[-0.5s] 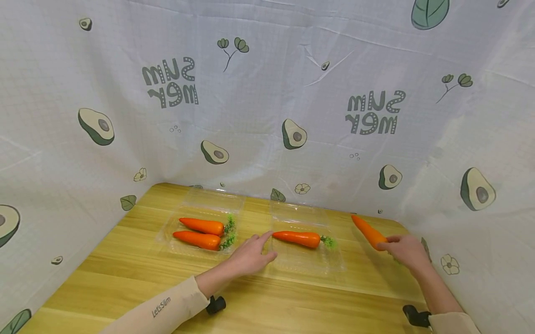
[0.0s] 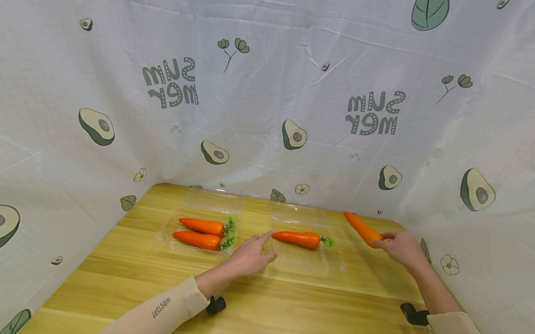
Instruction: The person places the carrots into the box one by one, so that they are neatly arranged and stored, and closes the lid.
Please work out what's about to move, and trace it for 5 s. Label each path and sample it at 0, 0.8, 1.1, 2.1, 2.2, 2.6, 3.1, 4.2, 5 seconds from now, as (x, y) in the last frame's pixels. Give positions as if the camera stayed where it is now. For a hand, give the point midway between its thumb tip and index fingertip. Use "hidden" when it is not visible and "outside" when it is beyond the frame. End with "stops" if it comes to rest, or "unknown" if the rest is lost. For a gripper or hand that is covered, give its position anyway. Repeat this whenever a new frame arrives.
light orange carrot: (366, 231) (357, 227) (353, 227) (341, 228) (338, 229) (331, 233) (322, 237) (306, 244) (300, 247)
right hand: (388, 242) (380, 238) (376, 238) (364, 240) (362, 240) (356, 242) (347, 245) (331, 249) (326, 251)

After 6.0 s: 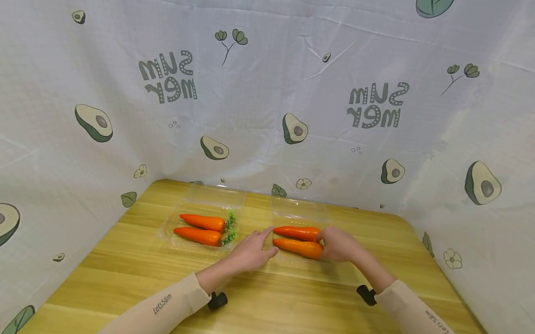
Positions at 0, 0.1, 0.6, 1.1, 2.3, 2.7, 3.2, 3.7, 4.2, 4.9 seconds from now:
right hand: (330, 256) (330, 256) (323, 257) (327, 252) (314, 236) (303, 229) (290, 220) (277, 213) (265, 206) (257, 198)

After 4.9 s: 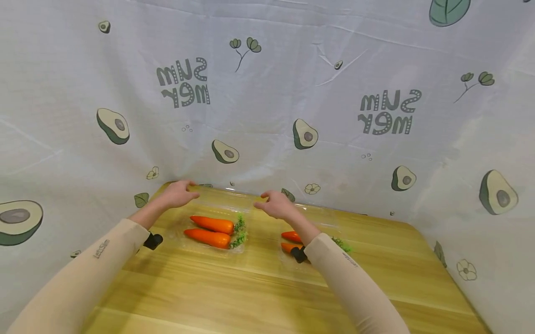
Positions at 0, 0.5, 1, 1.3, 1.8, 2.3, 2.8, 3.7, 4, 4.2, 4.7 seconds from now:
left hand: (206, 190) (204, 189) (200, 191) (198, 193) (201, 200) (202, 199) stops

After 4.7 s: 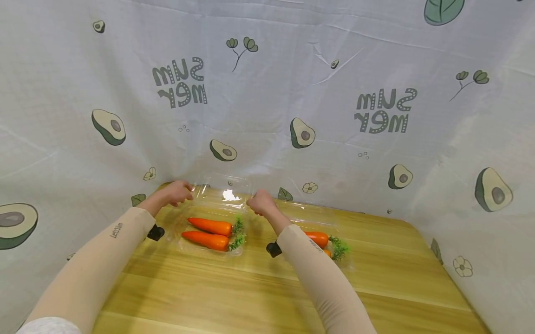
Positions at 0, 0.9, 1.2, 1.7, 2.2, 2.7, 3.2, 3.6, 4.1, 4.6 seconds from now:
left hand: (201, 195) (198, 196) (197, 196) (197, 196) (196, 197) (195, 195) (195, 190) (196, 185) (193, 186) (192, 188)

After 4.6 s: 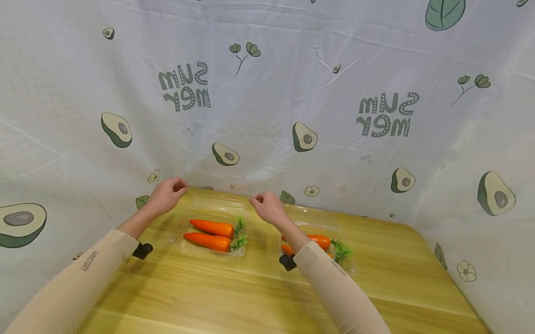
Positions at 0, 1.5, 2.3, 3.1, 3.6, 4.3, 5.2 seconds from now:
clear plastic clamshell box: (215, 219) (214, 222) (213, 225) (212, 227) stops
left hand: (195, 190) (190, 201) (188, 207) (187, 212) (186, 215) (187, 219) (184, 222)
right hand: (259, 203) (258, 212) (257, 219) (257, 223) (256, 225) (256, 227) (255, 233)

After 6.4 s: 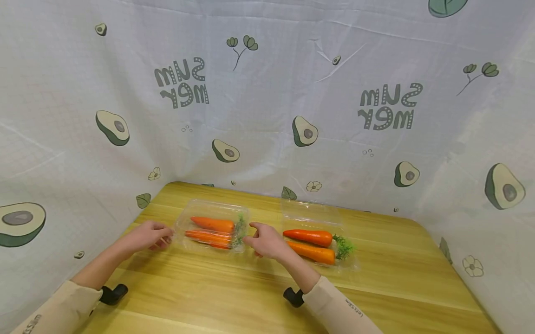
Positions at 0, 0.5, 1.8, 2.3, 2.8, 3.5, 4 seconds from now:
right hand: (255, 233) (255, 233) (252, 242) (250, 250) (249, 253) stops

